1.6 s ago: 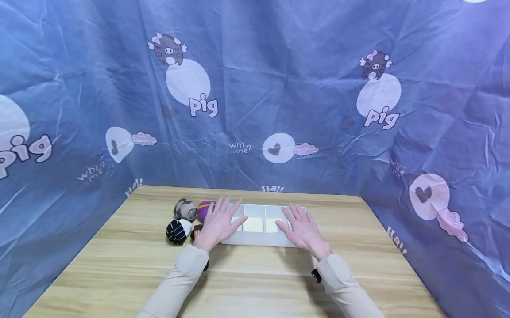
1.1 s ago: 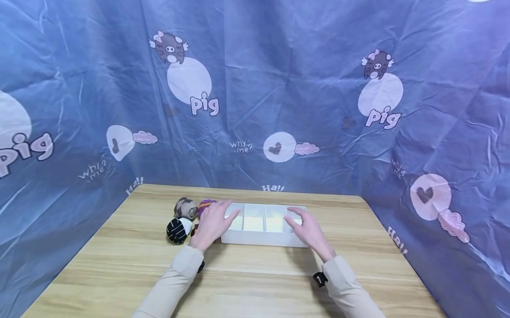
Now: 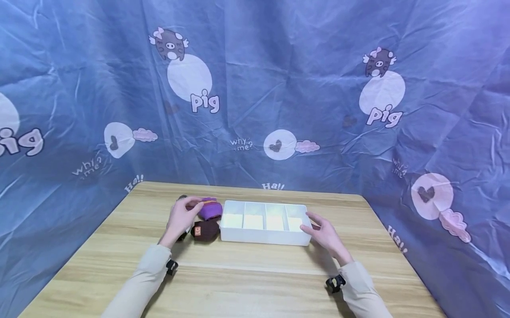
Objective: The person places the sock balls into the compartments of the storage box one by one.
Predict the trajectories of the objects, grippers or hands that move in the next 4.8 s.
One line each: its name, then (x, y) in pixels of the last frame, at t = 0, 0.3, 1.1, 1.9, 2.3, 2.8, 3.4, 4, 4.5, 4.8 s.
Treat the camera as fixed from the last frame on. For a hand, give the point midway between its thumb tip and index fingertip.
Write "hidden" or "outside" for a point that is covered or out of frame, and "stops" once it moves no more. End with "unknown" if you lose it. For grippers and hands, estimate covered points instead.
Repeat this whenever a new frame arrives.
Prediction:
black and white sock ball: (180, 231) (180, 231) (180, 231) (179, 228) (179, 227) (181, 217) (194, 213) (210, 209) (226, 209) (232, 210)
left hand: (205, 203) (194, 206) (182, 216) (183, 223) (181, 221) (182, 211) (195, 208) (211, 202) (229, 202) (235, 203)

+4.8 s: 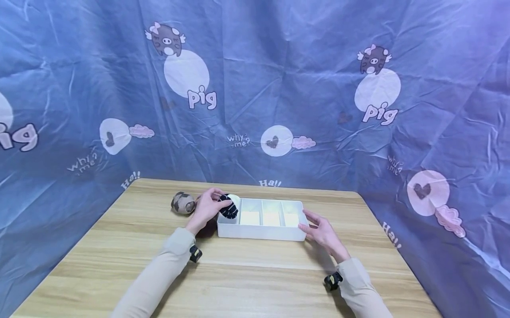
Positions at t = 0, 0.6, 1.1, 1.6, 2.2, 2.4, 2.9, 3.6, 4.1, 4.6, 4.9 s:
dark brown sock ball: (206, 229) (206, 229) (206, 229) (206, 229) (206, 229) (206, 229) (204, 228) (203, 230) (200, 227) (200, 223) (203, 216)
left hand: (232, 199) (235, 202) (235, 202) (235, 205) (219, 211) (213, 216) (209, 225) (208, 229) (204, 225) (205, 222) (207, 216)

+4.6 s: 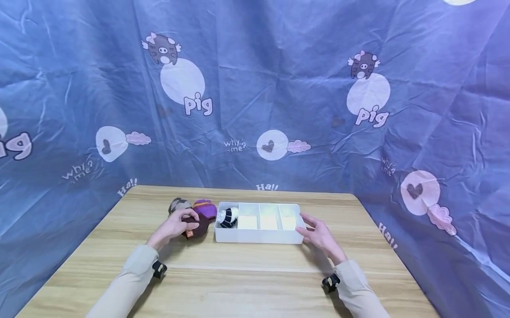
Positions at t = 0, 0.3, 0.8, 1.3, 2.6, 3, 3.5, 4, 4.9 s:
dark brown sock ball: (195, 226) (198, 219) (203, 209) (209, 203) (233, 201) (240, 203) (245, 206) (246, 209) (247, 217)
left hand: (201, 225) (203, 219) (206, 209) (213, 204) (238, 203) (247, 204) (253, 208) stops

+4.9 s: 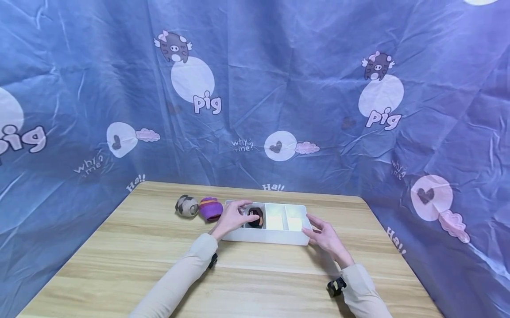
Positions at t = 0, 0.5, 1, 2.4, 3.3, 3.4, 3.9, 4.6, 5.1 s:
left hand: (260, 212) (257, 207) (247, 204) (198, 199) (188, 199) (189, 199) (193, 200) (192, 202) (191, 195)

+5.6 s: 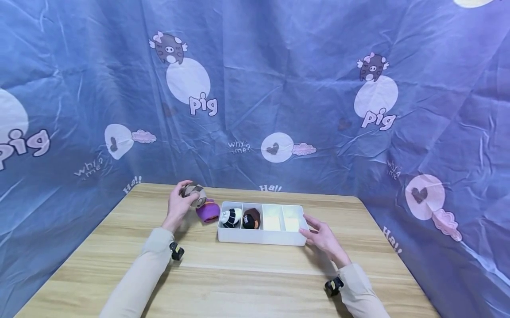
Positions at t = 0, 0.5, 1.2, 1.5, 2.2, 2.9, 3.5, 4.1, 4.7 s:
beige argyle sock ball: (194, 195) (211, 195) (230, 197) (233, 197) (244, 200) (260, 204) (269, 208) stops
left hand: (198, 189) (217, 189) (238, 190) (241, 189) (252, 193) (268, 198) (280, 204) (282, 207) (282, 207)

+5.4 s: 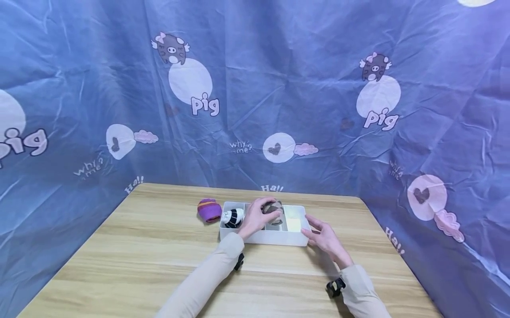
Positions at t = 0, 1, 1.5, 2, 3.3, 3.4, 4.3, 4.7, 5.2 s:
purple sock ball with orange stripe: (210, 210) (210, 210) (210, 210) (210, 210) (211, 210) (211, 211) (208, 206) (210, 199) (216, 197)
left hand: (284, 207) (275, 209) (258, 207) (233, 201) (216, 206) (216, 206) (213, 201) (214, 192) (219, 191)

